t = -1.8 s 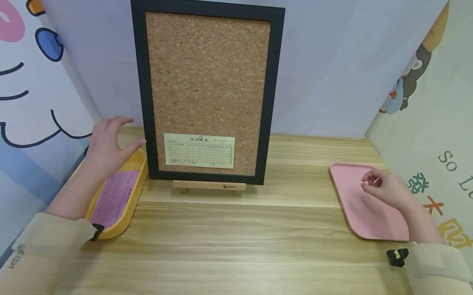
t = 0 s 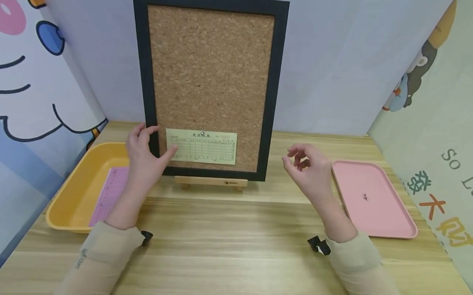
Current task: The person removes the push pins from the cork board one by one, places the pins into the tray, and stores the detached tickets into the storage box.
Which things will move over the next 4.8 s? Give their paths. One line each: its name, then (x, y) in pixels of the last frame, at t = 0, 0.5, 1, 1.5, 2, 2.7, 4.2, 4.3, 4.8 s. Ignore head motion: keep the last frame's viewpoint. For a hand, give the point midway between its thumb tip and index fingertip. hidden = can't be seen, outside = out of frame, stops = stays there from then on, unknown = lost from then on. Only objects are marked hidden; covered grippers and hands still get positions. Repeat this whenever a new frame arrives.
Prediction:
left hand: (169, 138) (172, 138) (174, 137) (175, 139) (181, 146) (176, 150) (172, 150) stops
right hand: (281, 154) (250, 152) (222, 145) (213, 141) (210, 137) (207, 136) (205, 135) stops

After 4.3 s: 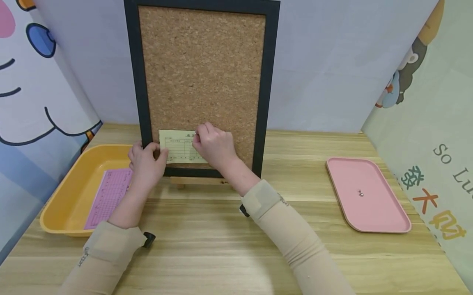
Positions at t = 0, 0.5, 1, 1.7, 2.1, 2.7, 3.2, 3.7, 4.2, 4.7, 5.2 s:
yellow paper ticket: (194, 147) (193, 147) (193, 147) (192, 146) (187, 143) (181, 138) (176, 138) (166, 140) (148, 143) (132, 149) (115, 158)
small metal push pin: hidden (197, 134) (197, 135) (202, 135) (215, 129) (240, 127) (267, 126) (295, 127) (321, 132) (343, 140) (354, 152)
left hand: (166, 151) (166, 151) (166, 151) (162, 149) (157, 146) (151, 138) (143, 132) (133, 124) (122, 119) (114, 121) (107, 126)
right hand: (200, 135) (198, 133) (198, 135) (203, 136) (215, 133) (240, 130) (266, 130) (292, 131) (316, 136) (336, 144) (346, 155)

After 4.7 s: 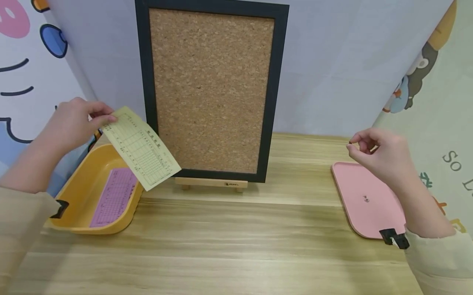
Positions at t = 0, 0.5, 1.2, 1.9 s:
yellow paper ticket: (140, 148) (123, 157) (111, 167) (114, 179)
small metal push pin: (349, 143) (359, 156) (364, 169) (363, 179)
left hand: (122, 121) (115, 125) (111, 135) (119, 151)
right hand: (342, 147) (351, 159) (355, 169) (354, 177)

